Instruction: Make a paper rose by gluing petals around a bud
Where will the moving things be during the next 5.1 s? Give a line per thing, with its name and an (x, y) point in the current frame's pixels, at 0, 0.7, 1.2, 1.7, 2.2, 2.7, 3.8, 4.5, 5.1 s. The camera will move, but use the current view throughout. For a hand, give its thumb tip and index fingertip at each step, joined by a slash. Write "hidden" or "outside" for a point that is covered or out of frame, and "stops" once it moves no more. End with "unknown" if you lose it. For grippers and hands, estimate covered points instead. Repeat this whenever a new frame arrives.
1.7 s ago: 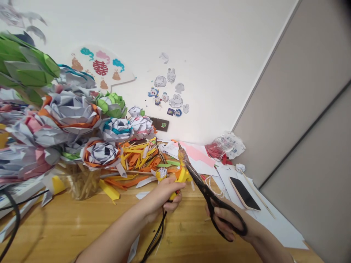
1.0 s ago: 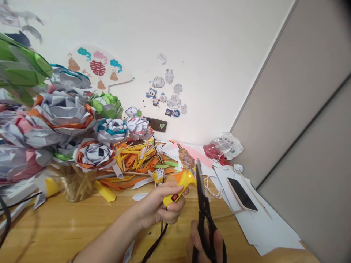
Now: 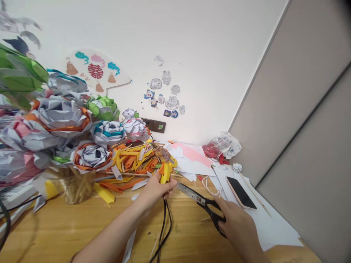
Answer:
black-handled scissors: (203, 202) (202, 204) (193, 204) (189, 199) (194, 194) (188, 197) (198, 188) (190, 194) (187, 194)
left hand: (181, 181)/(173, 181) (179, 176)/(171, 182) (180, 182)/(173, 183) (182, 185)/(175, 186) (181, 183)/(175, 184) (180, 183)/(171, 189) (179, 179)/(173, 180) (179, 182)/(171, 186) (179, 188)/(171, 187)
right hand: (226, 217)/(213, 200) (215, 220)/(209, 201) (200, 218)/(198, 203) (191, 216)/(196, 195) (194, 209)/(198, 194) (191, 209)/(197, 190) (199, 198)/(203, 189) (193, 204)/(202, 183) (190, 204)/(200, 180)

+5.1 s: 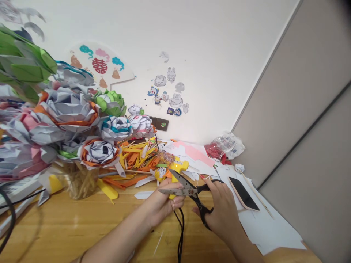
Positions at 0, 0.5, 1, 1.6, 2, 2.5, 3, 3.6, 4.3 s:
black-handled scissors: (194, 194) (193, 194) (193, 192) (194, 190) (217, 175) (222, 175) stops
yellow hot glue gun: (175, 168) (175, 167) (175, 166) (173, 167) (171, 168) (181, 172) (183, 176) (189, 177) (188, 189)
left hand: (185, 186)/(176, 185) (185, 186)/(177, 185) (186, 186)/(175, 184) (181, 185)/(174, 183) (184, 178)/(176, 180) (190, 183)/(182, 188) (184, 176)/(185, 199) (183, 173)/(176, 184) (180, 179)/(179, 179)
right hand: (194, 203)/(204, 179) (196, 201)/(204, 178) (194, 201)/(203, 179) (196, 198)/(205, 182) (221, 185)/(226, 179) (203, 178)/(202, 175) unknown

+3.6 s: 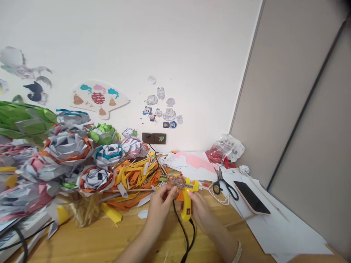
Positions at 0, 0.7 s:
yellow hot glue gun: (187, 188) (187, 201)
right hand: (187, 190)/(180, 198) (186, 189)/(181, 207)

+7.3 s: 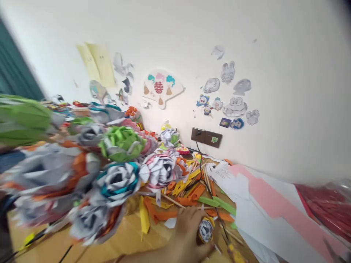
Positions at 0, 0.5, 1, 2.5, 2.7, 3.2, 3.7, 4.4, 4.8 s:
yellow hot glue gun: hidden hidden outside outside outside outside (253, 255) (235, 251) (233, 252)
small white and yellow paper rose bud on a stick: (206, 229) (208, 235) (206, 234) (206, 231) (207, 231) (208, 230) (207, 229) (219, 256) (215, 245)
left hand: (210, 246)/(209, 221) (214, 251)/(208, 225) (212, 249)/(207, 225) (211, 239)/(213, 219) (211, 238)/(212, 219) (210, 238)/(212, 218) (211, 237)/(212, 218) (212, 252)/(226, 244) (208, 243)/(219, 233)

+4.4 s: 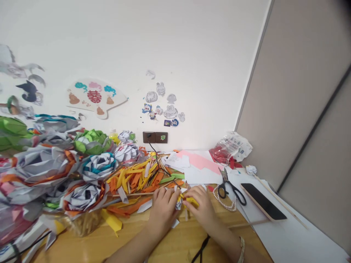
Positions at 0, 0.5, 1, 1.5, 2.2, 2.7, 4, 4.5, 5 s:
yellow hot glue gun: (188, 199) (188, 200) (189, 200) (189, 200) (189, 200) (189, 200) (187, 199) (186, 197) (189, 190)
small white and yellow paper rose bud on a stick: (179, 201) (175, 198) (169, 195) (168, 192) (168, 194) (169, 196) (168, 195) (169, 195) (167, 193)
left hand: (175, 203)/(181, 192) (172, 200)/(177, 190) (172, 196)/(171, 185) (171, 193)/(169, 184) (168, 196)/(170, 185) (168, 199)/(170, 187) (168, 199)/(170, 187) (167, 199)/(171, 186) (166, 198)/(168, 184)
right hand: (185, 199)/(184, 199) (195, 191)/(194, 198) (206, 167)/(208, 173) (252, 128)/(255, 138) (202, 179)/(211, 184) (196, 187)/(204, 194) (198, 200)/(192, 197) (198, 205)/(189, 196) (195, 194)/(192, 192)

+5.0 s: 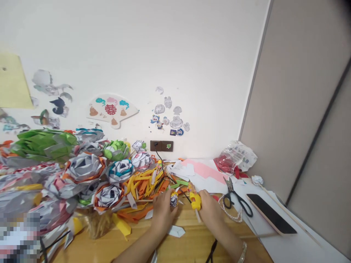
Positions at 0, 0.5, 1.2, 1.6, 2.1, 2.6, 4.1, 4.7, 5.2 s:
yellow hot glue gun: (195, 198) (190, 211) stops
right hand: (201, 202)/(198, 200) (192, 203)/(195, 213) (191, 202)/(195, 212) (193, 201)/(195, 211) (192, 202)/(195, 211) (192, 201)/(196, 210) (185, 209)/(195, 212) (189, 204)/(196, 212) (189, 205)/(194, 212)

